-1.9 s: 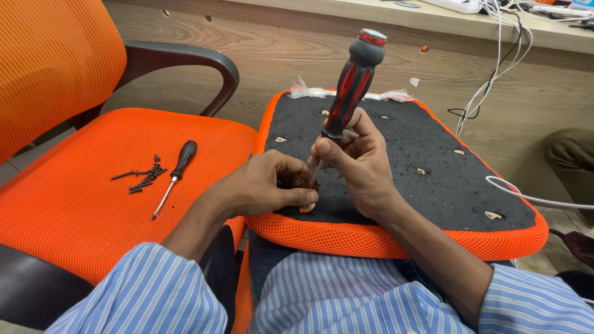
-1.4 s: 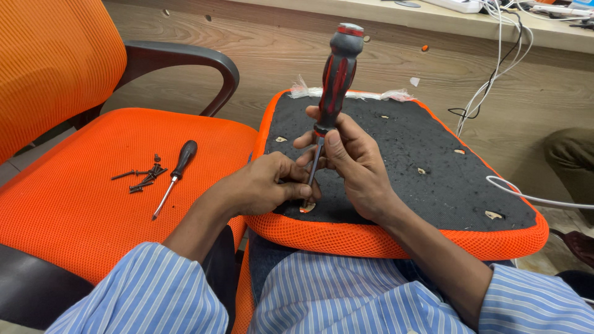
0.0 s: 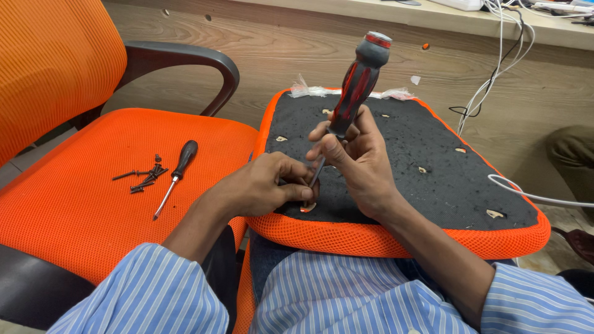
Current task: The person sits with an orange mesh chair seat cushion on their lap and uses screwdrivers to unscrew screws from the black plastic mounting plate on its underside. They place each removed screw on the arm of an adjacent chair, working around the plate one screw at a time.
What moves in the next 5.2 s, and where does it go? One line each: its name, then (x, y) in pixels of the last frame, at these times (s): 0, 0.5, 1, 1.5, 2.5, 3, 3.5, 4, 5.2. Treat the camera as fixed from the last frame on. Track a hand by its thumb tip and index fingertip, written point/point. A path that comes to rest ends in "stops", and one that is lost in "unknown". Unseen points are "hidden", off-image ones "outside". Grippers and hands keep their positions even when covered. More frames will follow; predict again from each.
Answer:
large red and black screwdriver: (344, 112) (336, 107) (335, 109) (338, 111) (335, 110) (337, 111) (329, 112) (320, 110) (329, 109)
right hand: (326, 142)/(329, 118) (338, 134)/(316, 121) (341, 137)/(309, 117) (327, 146)/(324, 129) (343, 137)/(309, 114) (341, 137)/(315, 122) (332, 140)/(319, 126) (330, 143)/(305, 119) (333, 135)/(313, 124)

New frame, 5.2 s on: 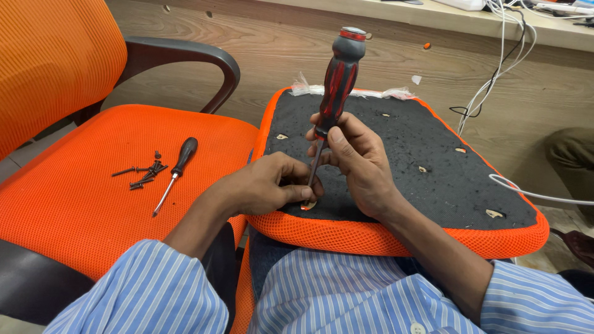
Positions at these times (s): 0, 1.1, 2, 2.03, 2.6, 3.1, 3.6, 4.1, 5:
large red and black screwdriver: (331, 108) (337, 110) (331, 112) (328, 112) (325, 112) (319, 110) (330, 112) (334, 113) (338, 114)
right hand: (335, 133)/(315, 122) (348, 124)/(317, 114) (343, 139)/(305, 122) (339, 140)/(306, 124) (320, 147)/(309, 130) (321, 143)/(311, 121) (316, 143)/(320, 125) (352, 123)/(307, 122) (354, 126)/(312, 119)

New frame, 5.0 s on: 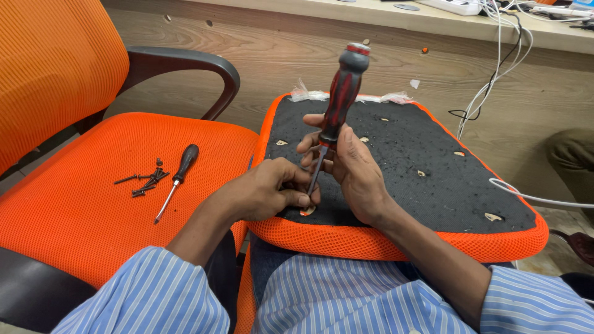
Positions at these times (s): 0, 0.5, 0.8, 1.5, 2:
large red and black screwdriver: (334, 120) (328, 120) (325, 119) (319, 118) (318, 119)
left hand: (310, 203)/(316, 204) (315, 208)/(301, 203) (311, 205)/(313, 206) stops
right hand: (350, 132)/(309, 125) (319, 154)/(319, 138) (326, 145)/(308, 131) stops

